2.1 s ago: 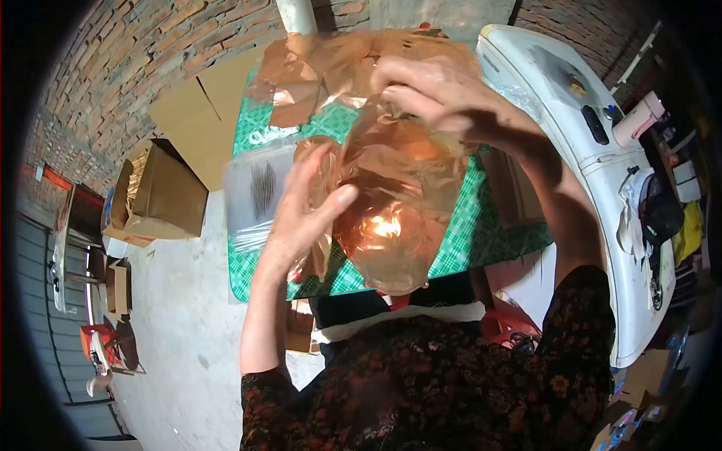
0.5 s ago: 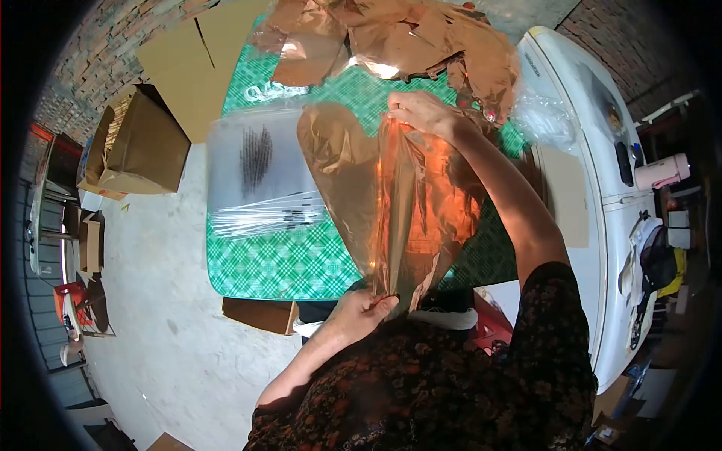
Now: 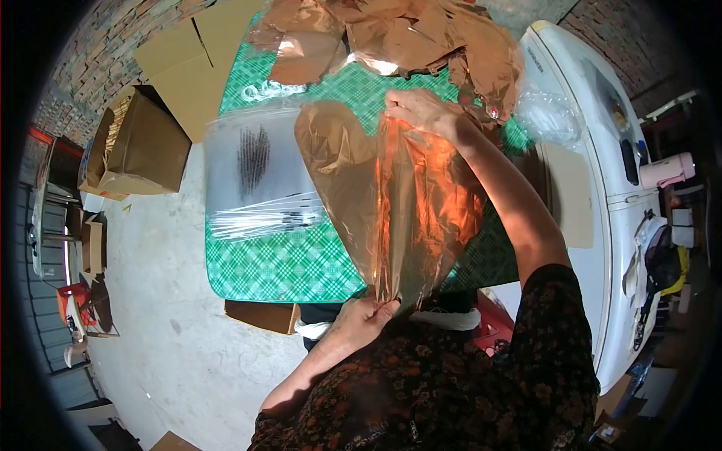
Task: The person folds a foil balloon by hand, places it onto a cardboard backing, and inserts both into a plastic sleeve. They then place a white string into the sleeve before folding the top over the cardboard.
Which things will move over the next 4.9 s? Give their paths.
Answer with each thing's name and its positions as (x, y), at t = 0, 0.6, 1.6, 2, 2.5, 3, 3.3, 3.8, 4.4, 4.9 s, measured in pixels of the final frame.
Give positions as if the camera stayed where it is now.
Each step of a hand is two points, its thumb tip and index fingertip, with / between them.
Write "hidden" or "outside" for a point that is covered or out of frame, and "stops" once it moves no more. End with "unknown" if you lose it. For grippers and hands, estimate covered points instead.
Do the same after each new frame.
copper foil balloon: (400, 203) (411, 203) (424, 195) (415, 189) (420, 188) (417, 188) (417, 192) (419, 194) stops
left hand: (396, 304)/(391, 304) (420, 224)/(411, 177) (435, 219)/(428, 172) (437, 208)/(431, 160) (433, 162)/(425, 125) (434, 163)/(425, 125) (433, 162)/(424, 125) (433, 163)/(424, 125) (434, 163)/(421, 126) (432, 164)/(408, 148)
right hand: (386, 113)/(396, 108) (383, 112)/(393, 108) (444, 147)/(444, 117) (442, 136)/(447, 108) (454, 119)/(465, 96) (476, 112)/(483, 108) (472, 106)/(474, 105) (448, 95)/(452, 94) (461, 100)/(457, 104) (593, 185)/(592, 173)

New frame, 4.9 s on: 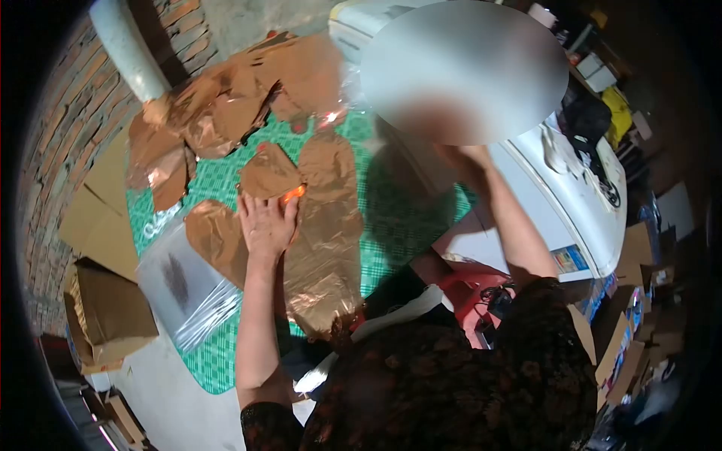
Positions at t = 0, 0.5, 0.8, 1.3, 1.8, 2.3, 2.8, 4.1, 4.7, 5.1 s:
left hand: (294, 200)/(274, 199) (290, 199)/(270, 195) (289, 199)/(270, 188) (285, 201)/(267, 194) (283, 202)/(267, 192) (285, 203)/(267, 193) (286, 202)/(267, 191) (293, 199)/(271, 183) stops
right hand: (422, 114)/(416, 105) (622, 162)/(627, 160) (595, 164)/(608, 171) (595, 161)/(614, 163) (599, 164)/(624, 158) (598, 165)/(624, 161) (596, 164)/(618, 167) outside (313, 163)/(294, 148) (298, 172)/(280, 156)

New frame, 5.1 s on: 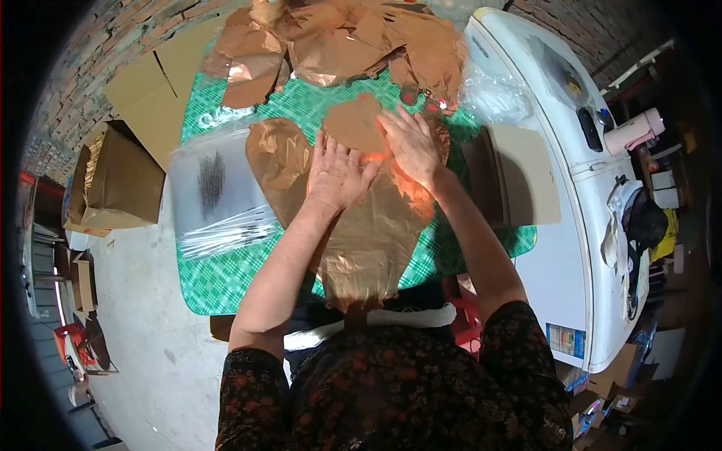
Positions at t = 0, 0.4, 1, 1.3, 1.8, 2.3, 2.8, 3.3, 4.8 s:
left hand: (378, 162)/(360, 131) (377, 165)/(353, 136) (377, 163)/(351, 136) (347, 122)/(327, 91) (381, 151)/(368, 121) (376, 154)/(368, 124) (375, 155)/(367, 124) (374, 155)/(367, 124) (376, 154)/(371, 130)
right hand: (392, 139)/(382, 115) (386, 143)/(376, 118) (383, 146)/(374, 120) (385, 147)/(376, 123) (388, 146)/(375, 123) (380, 119)/(371, 102) (398, 165)/(396, 159) (436, 149)/(443, 137) (419, 108)/(416, 108)

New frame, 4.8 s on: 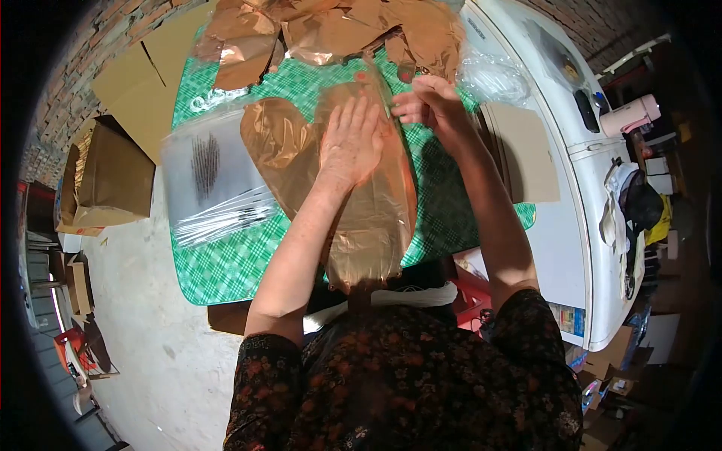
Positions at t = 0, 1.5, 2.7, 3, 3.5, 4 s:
left hand: (376, 131)/(370, 107) (383, 139)/(376, 98) (347, 91)/(336, 82) (336, 107)/(318, 80) (330, 121)/(322, 90) (373, 132)/(377, 112)
right hand: (420, 84)/(416, 85) (392, 145)/(387, 117) (385, 152)/(380, 124) (385, 150)/(383, 119) (380, 155)/(379, 124) (378, 155)/(378, 131)

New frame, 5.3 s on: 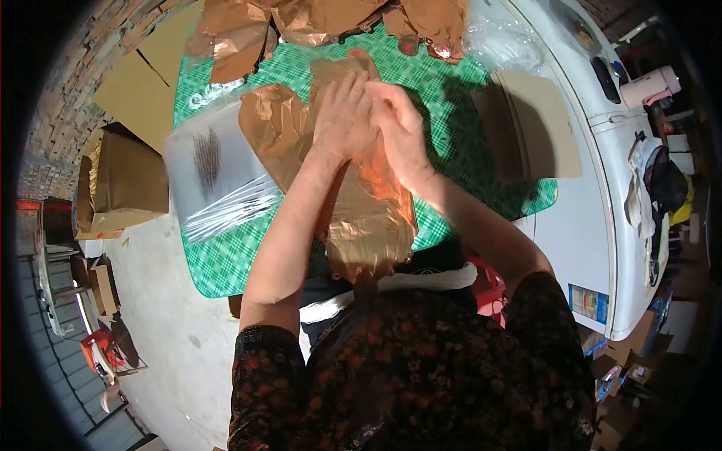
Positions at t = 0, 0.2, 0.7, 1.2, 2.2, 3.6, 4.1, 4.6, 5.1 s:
copper foil balloon: (363, 167) (363, 173) (366, 176) (363, 173) (356, 163) (361, 169) (356, 166) (344, 164) (346, 162)
left hand: (379, 111)/(372, 80) (383, 109)/(374, 77) (375, 99)/(358, 65) (375, 99)/(360, 66) (400, 167)/(397, 130) (374, 103)/(367, 74) (369, 113)/(365, 76) (263, 121)/(238, 117) (260, 103)/(246, 111)
right hand: (378, 106)/(368, 88) (408, 123)/(396, 106) (424, 194)/(413, 172) (415, 200)/(404, 174) (414, 204)/(401, 180) (415, 264)/(401, 249) (349, 103)/(358, 78) stops

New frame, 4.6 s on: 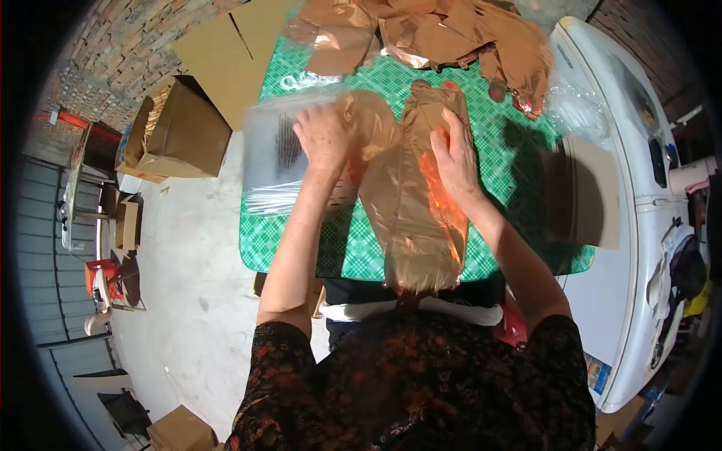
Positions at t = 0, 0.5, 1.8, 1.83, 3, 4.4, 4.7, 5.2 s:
copper foil balloon: (420, 186) (422, 185) (431, 189) stops
left hand: (354, 123)/(331, 112) (356, 105)/(339, 109) (404, 116)/(409, 112) (402, 119)/(408, 113) (410, 153)/(407, 122) (410, 175)/(409, 140) (410, 206)/(414, 166) (398, 258)/(417, 219)
right hand: (434, 135)/(446, 111) (436, 135)/(447, 111) (449, 138)/(466, 105) (450, 138)/(467, 105) (451, 134)/(470, 105) (407, 118)/(401, 95) stops

